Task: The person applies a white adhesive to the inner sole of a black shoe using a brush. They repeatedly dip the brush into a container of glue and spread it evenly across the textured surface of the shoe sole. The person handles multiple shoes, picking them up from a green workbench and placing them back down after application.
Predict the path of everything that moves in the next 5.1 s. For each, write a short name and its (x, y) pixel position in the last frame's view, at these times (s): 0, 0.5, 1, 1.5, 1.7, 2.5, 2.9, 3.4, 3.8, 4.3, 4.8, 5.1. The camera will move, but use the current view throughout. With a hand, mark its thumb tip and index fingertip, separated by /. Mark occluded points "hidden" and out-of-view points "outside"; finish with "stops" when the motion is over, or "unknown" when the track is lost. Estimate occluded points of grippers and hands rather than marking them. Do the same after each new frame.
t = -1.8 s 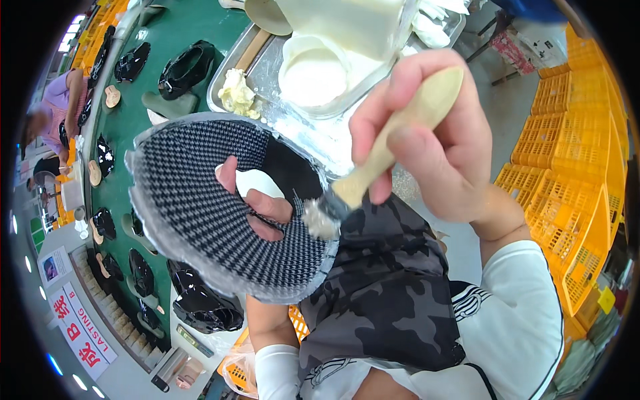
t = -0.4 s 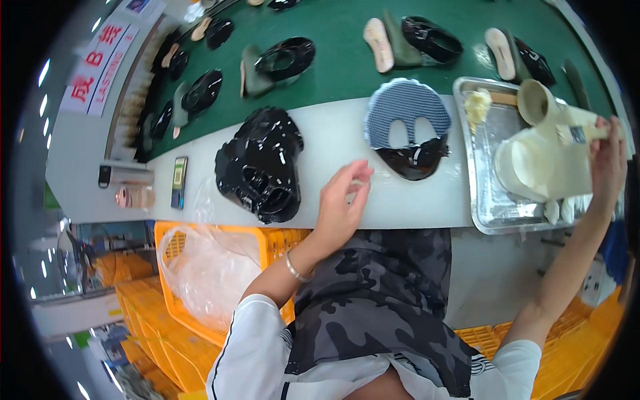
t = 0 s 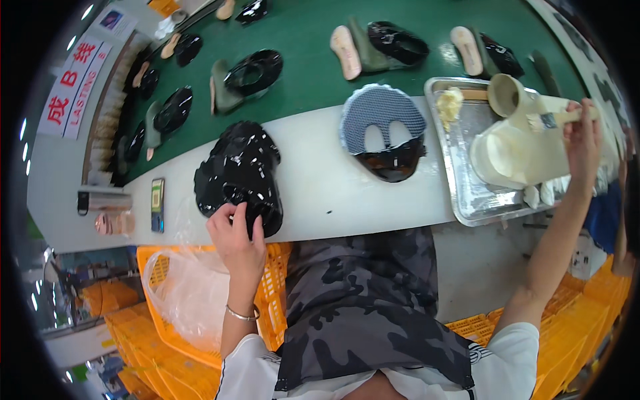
wooden-handled glue brush: (565, 117) (559, 122) (516, 166) (538, 179) (522, 171) (529, 175) (540, 191) (540, 199) (533, 187) (529, 206) (544, 212) (547, 220)
glossy black shoe upper with checked lining: (240, 182) (212, 210) (406, 196) (451, 224) (451, 227) (428, 211) (425, 206) (423, 197) (421, 201) (421, 193) (428, 199) (461, 244)
left hand: (255, 220)/(243, 205) (216, 235)/(198, 219) (391, 189)/(408, 179) (442, 213)/(457, 212) (443, 220)/(457, 213) (419, 203)/(434, 186) (418, 205)/(430, 183) (414, 199)/(429, 176) (415, 203)/(427, 178) (413, 197)/(425, 171) (418, 213)/(432, 196) (429, 239)/(450, 232)
right hand: (584, 110)/(578, 98) (585, 120)/(580, 111) (520, 168)/(522, 163) (546, 178)/(550, 163) (526, 174)/(534, 160) (548, 174)/(540, 165) (561, 191)/(555, 179) (562, 201)/(558, 193) (559, 180)/(555, 173) (555, 205)/(551, 199) (571, 220)/(567, 213) (574, 229)/(569, 220)

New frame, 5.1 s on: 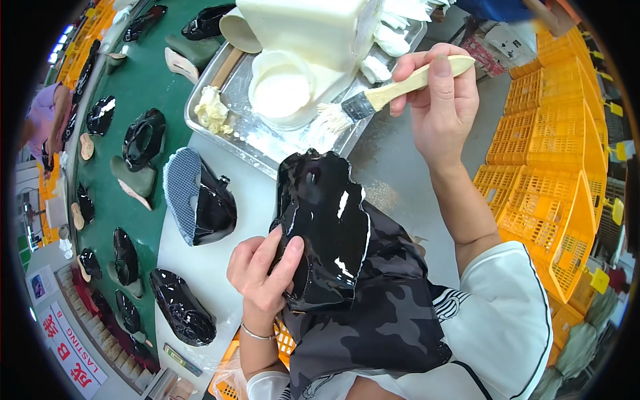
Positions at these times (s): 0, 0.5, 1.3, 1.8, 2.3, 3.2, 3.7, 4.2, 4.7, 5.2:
wooden-handled glue brush: (395, 91) (348, 92) (332, 154) (343, 180) (370, 207) (312, 94) stops
glossy black shoe upper with checked lining: (200, 198) (200, 198) (200, 198) (200, 198) (200, 198) (200, 198) (200, 198) (200, 198) (200, 198) (177, 194)
glossy black shoe upper with checked lining: (320, 230) (253, 219) (220, 223) (220, 242) (213, 275) (222, 202) (254, 191) (332, 187) (302, 127) outside
left hand: (291, 254)/(293, 237) (260, 246)/(228, 210) (235, 246)/(208, 224) (241, 235)/(245, 220) (263, 239)/(251, 245) (215, 232)/(216, 212) (241, 226)/(238, 212) (294, 229)/(274, 223) (270, 237)/(252, 218) (220, 226)/(219, 222)
right hand: (444, 60)/(428, 55) (401, 53)/(390, 42) (336, 125)/(340, 102) (333, 176)/(338, 138) (384, 193)/(377, 152) (343, 84)/(337, 72) (373, 99)/(374, 78) (337, 225)/(320, 222) (371, 177)/(352, 193) (367, 13)/(331, 22)

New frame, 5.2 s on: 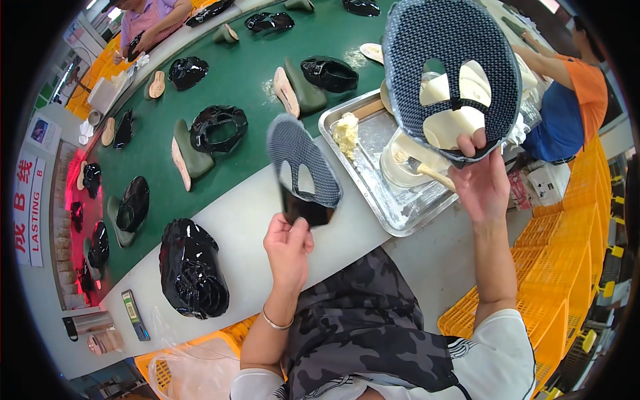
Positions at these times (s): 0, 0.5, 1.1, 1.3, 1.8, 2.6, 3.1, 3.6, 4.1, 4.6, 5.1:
wooden-handled glue brush: (425, 169) (425, 169) (425, 169) (425, 169) (425, 169) (425, 169) (417, 156) (426, 160) (433, 161) (433, 163) (429, 168)
glossy black shoe upper with checked lining: (304, 173) (339, 184) (290, 170) (289, 168) (293, 170) (288, 188) stops
glossy black shoe upper with checked lining: (452, 78) (445, 68) (404, 8) (410, 27) (403, 56) stops
glossy black shoe upper with checked lining: hidden hidden hidden hidden hidden (194, 266) (194, 266) (193, 270) (185, 279) (321, 297) (322, 260)
left hand: (304, 222)/(303, 219) (324, 258)/(321, 254) (269, 215)/(286, 209) (262, 219)/(282, 211) (272, 219)/(294, 213) (294, 249)/(297, 239) (282, 304)/(282, 294) (198, 304)/(182, 294) (182, 315)/(173, 306) (288, 324)/(272, 310) (300, 273)/(314, 257)
right hand: (498, 147)/(481, 142) (498, 132)/(480, 130) (418, 25)/(425, 32) (422, 36)/(431, 39) (430, 32)/(433, 33) (456, 199)/(455, 188) (430, 162)/(426, 153) (442, 158)/(431, 147) (453, 158)/(443, 147) (453, 165)/(443, 152) (448, 163)/(440, 155)

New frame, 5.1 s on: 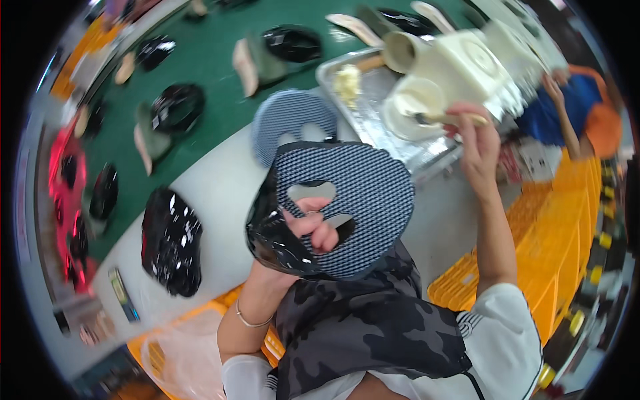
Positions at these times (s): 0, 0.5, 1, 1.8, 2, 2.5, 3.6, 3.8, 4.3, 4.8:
wooden-handled glue brush: (445, 118) (457, 138) (467, 135) (492, 152) (487, 133) (481, 183) (480, 181) (514, 196) (513, 212) (476, 171)
glossy black shoe upper with checked lining: (330, 210) (353, 220) (352, 216) (333, 194) (339, 196) (334, 161) (379, 173) (337, 168) (332, 178) (335, 175)
left hand: (315, 218)/(329, 201) (357, 202)/(379, 192) (362, 203)/(381, 187) (345, 208)/(347, 176) (351, 212)/(356, 178) (354, 178)/(345, 148) (414, 168)/(412, 152) (397, 162)/(398, 157) (394, 170)/(387, 133) (387, 176)/(389, 162)
right hand: (465, 115)/(456, 107) (464, 140)/(455, 123) (468, 133)/(468, 121) (507, 150)/(499, 140) (512, 133)/(504, 122) (509, 179)/(499, 172) (481, 172)/(487, 159) (525, 192)/(519, 174) (519, 227)/(518, 194) (478, 167)/(485, 155)

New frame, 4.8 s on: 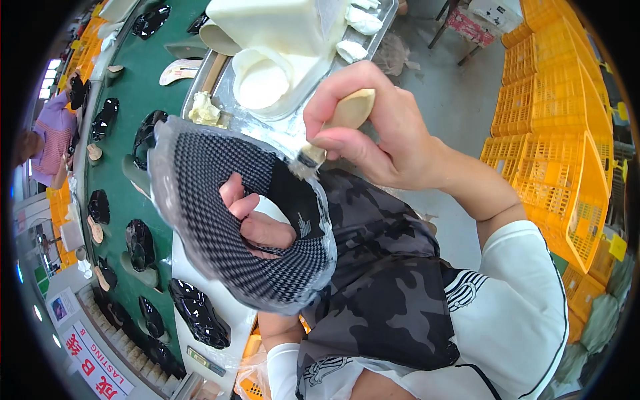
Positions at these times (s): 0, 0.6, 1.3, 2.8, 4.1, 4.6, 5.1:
wooden-handled glue brush: (332, 133) (322, 62) (300, 72) stops
glossy black shoe upper with checked lining: (242, 213) (283, 161) (244, 193) (208, 259) (213, 260) (219, 259) (202, 260)
left hand: (248, 214)/(241, 199) (273, 207)/(250, 188) (258, 214)/(226, 196) (176, 238)/(169, 221) (184, 221)/(177, 212) (190, 208)/(181, 200) (184, 199)/(175, 193)
right hand: (322, 133)/(324, 102) (331, 53)/(326, 50) (353, 134)/(343, 134) (237, 220)/(234, 242) (238, 221)/(240, 244) (239, 221)/(239, 242) (229, 230)/(232, 251)

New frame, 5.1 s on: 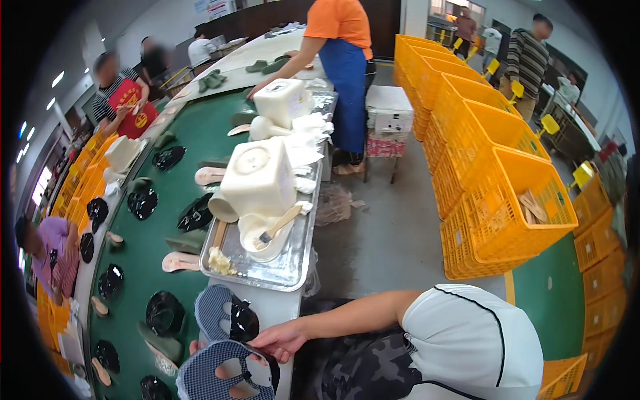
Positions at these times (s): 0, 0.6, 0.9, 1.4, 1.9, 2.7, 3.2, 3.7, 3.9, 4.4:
glossy black shoe upper with checked lining: (228, 373) (231, 369) (232, 371) (235, 365) (203, 133) (223, 161) stops
left hand: (206, 334)/(196, 330) (206, 338)/(197, 334) (206, 341)/(197, 337) (206, 349)/(196, 346) (205, 351)/(199, 349) (207, 351)/(202, 349) (206, 347)/(198, 345) (206, 346)/(198, 344) (207, 345)/(199, 343) (233, 360)/(211, 357)
right hand: (250, 343)/(255, 359) (247, 345)/(256, 362) (248, 347)/(258, 363) (262, 310)/(257, 329) (212, 132)/(221, 131) (218, 149)/(218, 149) (277, 372)/(275, 360) (257, 382)/(259, 375) (258, 382)/(260, 375) (253, 377)/(253, 372)

